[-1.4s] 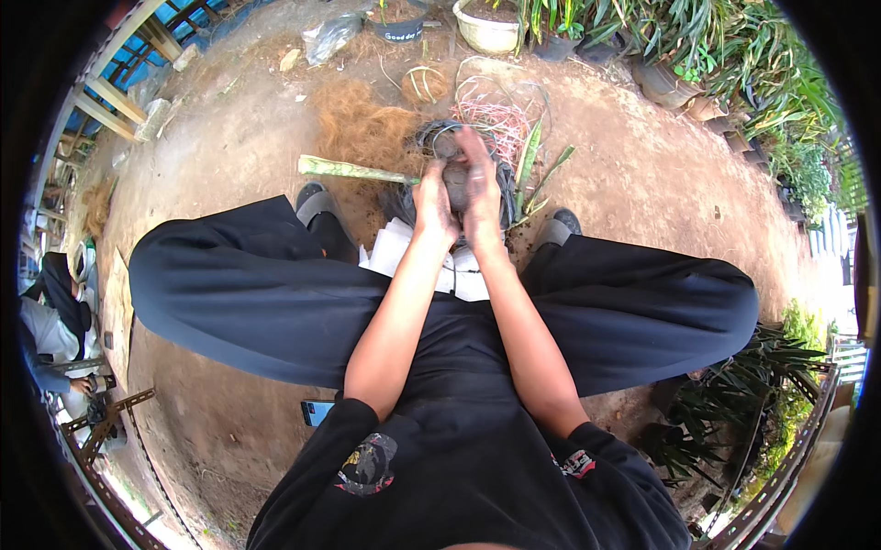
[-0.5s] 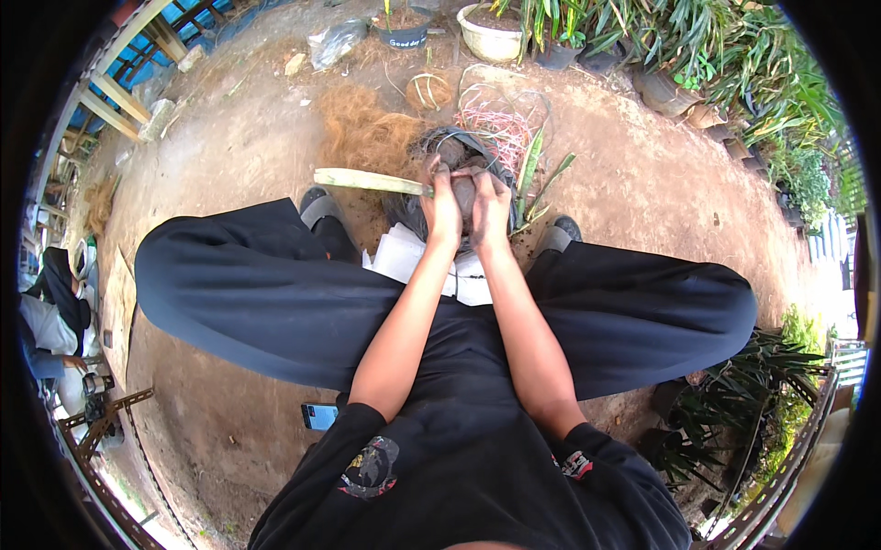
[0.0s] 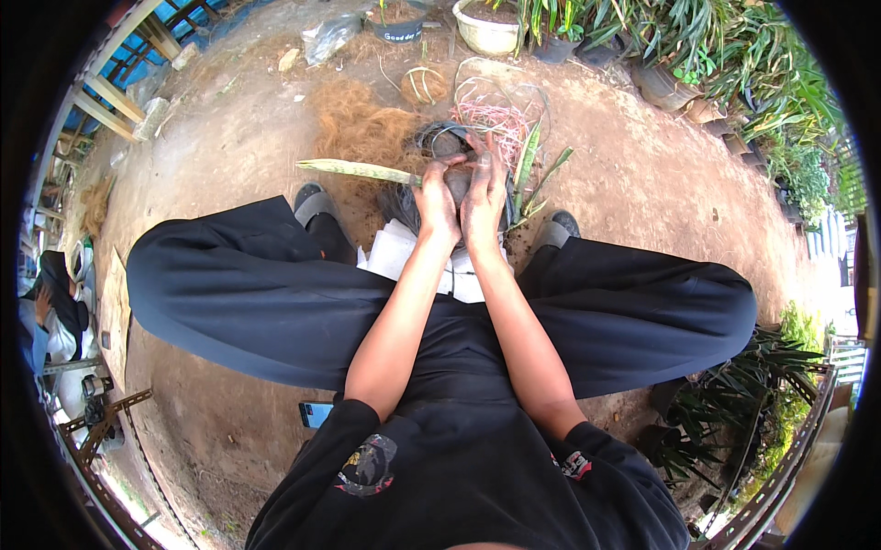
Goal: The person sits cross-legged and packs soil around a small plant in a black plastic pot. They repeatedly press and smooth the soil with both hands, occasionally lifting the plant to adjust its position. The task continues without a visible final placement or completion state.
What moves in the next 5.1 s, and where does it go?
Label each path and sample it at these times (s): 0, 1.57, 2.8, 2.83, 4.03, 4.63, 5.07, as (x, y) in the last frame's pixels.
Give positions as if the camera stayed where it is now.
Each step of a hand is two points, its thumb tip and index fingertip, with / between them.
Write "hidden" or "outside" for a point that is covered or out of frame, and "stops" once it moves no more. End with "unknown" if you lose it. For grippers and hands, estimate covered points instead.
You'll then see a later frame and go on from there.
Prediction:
snake plant cutting with soil ball: (454, 184) (471, 190) (433, 187) (435, 186) (426, 192) stops
left hand: (445, 160)/(463, 156) (461, 164)/(458, 141) (416, 159)/(426, 165) (421, 158)/(429, 165) (405, 166)/(412, 168) stops
right hand: (476, 161)/(475, 140) (504, 157)/(466, 148) (466, 173)/(479, 170) (465, 171)/(478, 171) (466, 190)/(488, 170) (443, 219)/(466, 180) (442, 209)/(466, 183)

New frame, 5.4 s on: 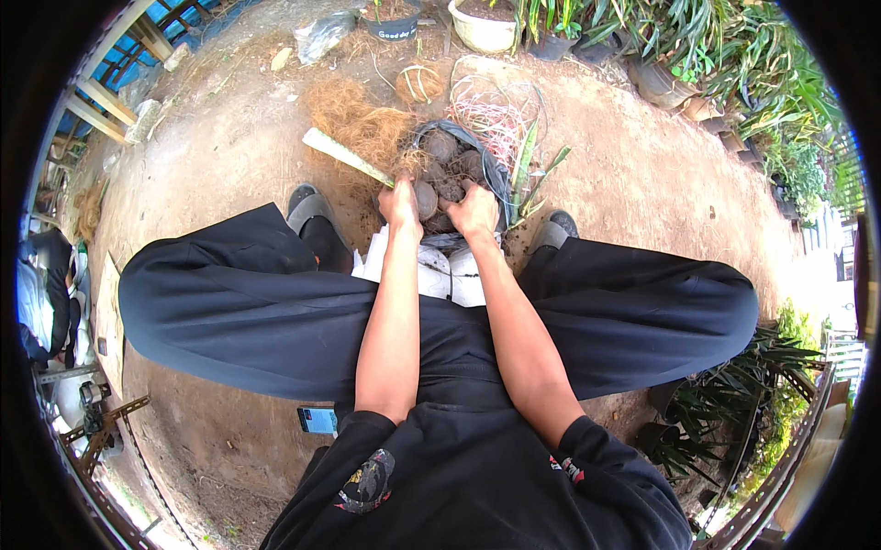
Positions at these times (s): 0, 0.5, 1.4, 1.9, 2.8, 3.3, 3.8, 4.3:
snake plant cutting with soil ball: (421, 199) (418, 202) (427, 187) (435, 199) (413, 196) (429, 201) (425, 182) (435, 180)
left hand: (405, 171)/(409, 177) (399, 176)/(397, 183) (415, 153)/(425, 161) (450, 171)/(441, 162) (413, 161)/(408, 161) (440, 165)/(433, 162) (400, 145)/(427, 155) (436, 159)/(425, 153)
right hand: (442, 203)/(461, 187) (444, 195)/(455, 195) (455, 173)/(472, 155) (463, 164)/(466, 157) (482, 157)/(480, 166) (453, 162)/(454, 157) (434, 185)/(437, 153) (490, 147)/(464, 144)

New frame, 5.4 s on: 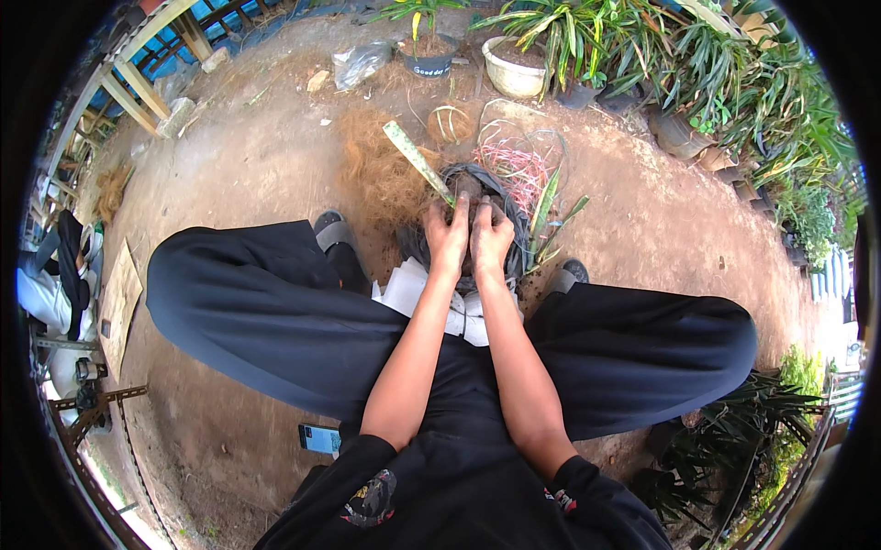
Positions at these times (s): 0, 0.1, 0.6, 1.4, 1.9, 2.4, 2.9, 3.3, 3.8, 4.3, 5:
left hand: (461, 196)/(459, 197) (464, 192)/(472, 197) (453, 200)/(454, 198) (450, 204)/(449, 199) (454, 200)/(454, 197) (473, 210)/(468, 213) (444, 198)/(443, 197) (447, 192)/(457, 189) (482, 218)/(482, 215) (474, 209)/(473, 213) (419, 209)/(438, 194)
right hand: (485, 198)/(474, 209) (487, 199)/(478, 203) (491, 200)/(473, 188) (492, 198)/(469, 185) (519, 191)/(458, 187) (499, 196)/(470, 203) (461, 209)/(454, 214) (503, 199)/(478, 205) (514, 201)/(493, 201) (495, 197)/(484, 205) (484, 203)/(457, 209)

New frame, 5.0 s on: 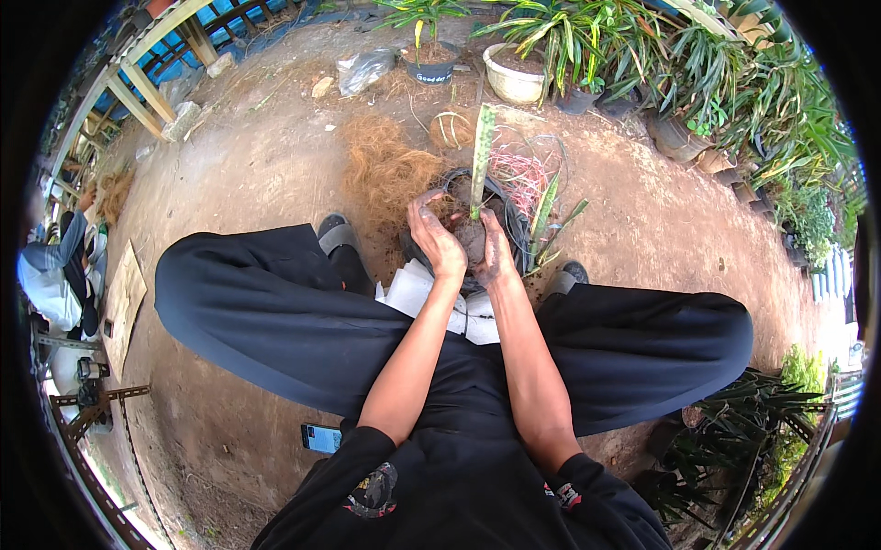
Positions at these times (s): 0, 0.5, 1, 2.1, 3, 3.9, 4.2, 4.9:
snake plant cutting with soil ball: (471, 235) (480, 232) (471, 229) (476, 231) (476, 232) (488, 235) (474, 227) (477, 235)
left hand: (422, 210)/(440, 196) (466, 194)/(486, 199) (452, 204)/(466, 206) (469, 213)/(466, 208) (476, 210)/(477, 205) (486, 213)/(480, 196) (462, 197)/(480, 200) (460, 210)/(462, 193)
right hand: (485, 205)/(459, 211) (532, 200)/(487, 193) (549, 214)/(515, 191) (499, 199)/(471, 198) (506, 199)/(492, 196) (499, 208)/(479, 207) (492, 207)/(481, 202) (494, 203)/(470, 210)

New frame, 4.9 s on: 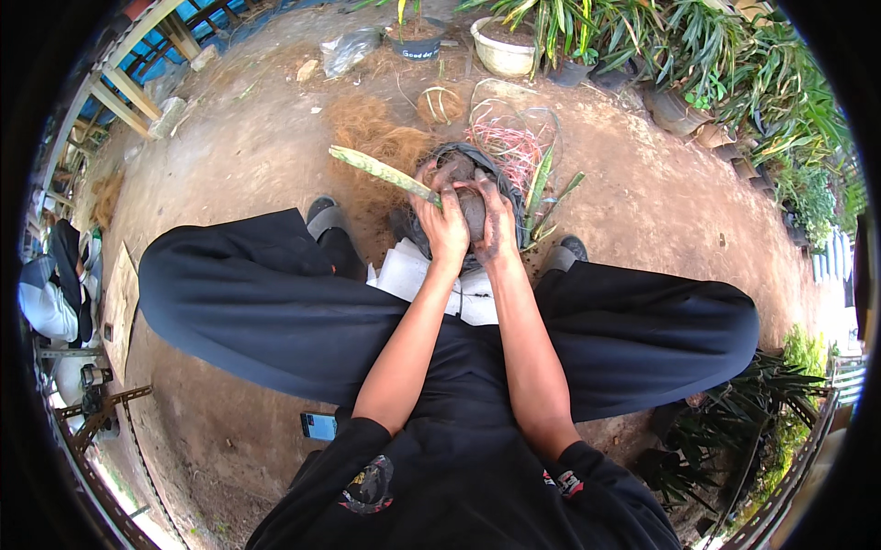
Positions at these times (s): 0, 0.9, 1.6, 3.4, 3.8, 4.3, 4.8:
left hand: (448, 186)/(451, 168) (471, 187)/(477, 181) (442, 179)/(466, 179) (467, 186)/(471, 179) (455, 182)/(449, 171) (466, 185)/(471, 186) (474, 188)/(481, 188)
right hand: (485, 178)/(459, 185) (516, 171)/(480, 164) (488, 182)/(467, 176) (502, 171)/(471, 174) (486, 181)/(467, 189) (497, 178)/(487, 171) (509, 172)/(476, 172)

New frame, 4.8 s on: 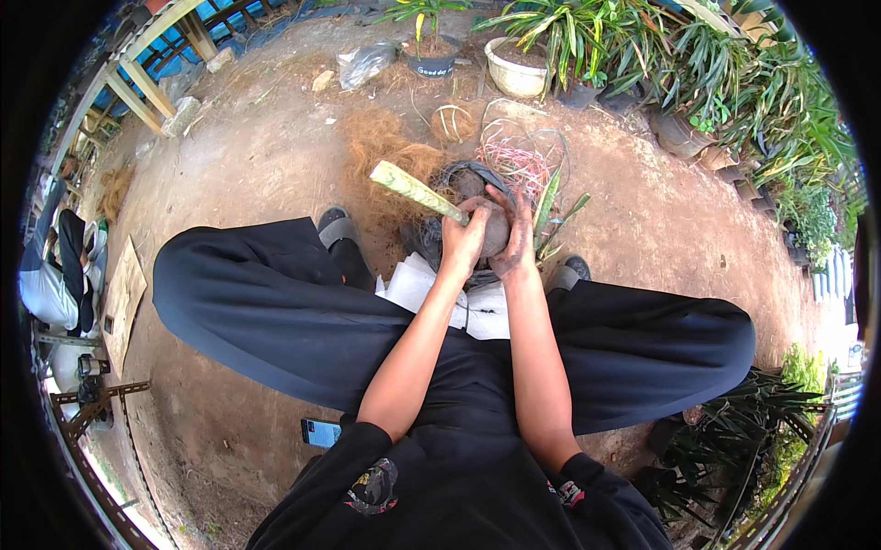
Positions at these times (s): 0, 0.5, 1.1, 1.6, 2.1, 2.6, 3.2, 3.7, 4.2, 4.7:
snake plant cutting with soil ball: (490, 230) (475, 223) (479, 225) (475, 227) (469, 228) (475, 238) (476, 230) stops
left hand: (486, 206)/(491, 206) (457, 199)/(466, 196) (464, 204)/(466, 193) (456, 198)/(468, 190) (461, 203)/(475, 199) (458, 210)/(462, 192) (459, 203)/(475, 200) (459, 200)/(469, 199) (459, 205)/(472, 205) (464, 204)/(464, 190)
right hand: (519, 192)/(487, 191) (494, 200)/(474, 203) (505, 195)/(481, 185) (499, 202)/(477, 203) (486, 206)/(478, 191) (483, 210)/(470, 214) (504, 195)/(485, 182) (487, 207)/(479, 206) (493, 200)/(482, 189) (494, 201)/(476, 206)

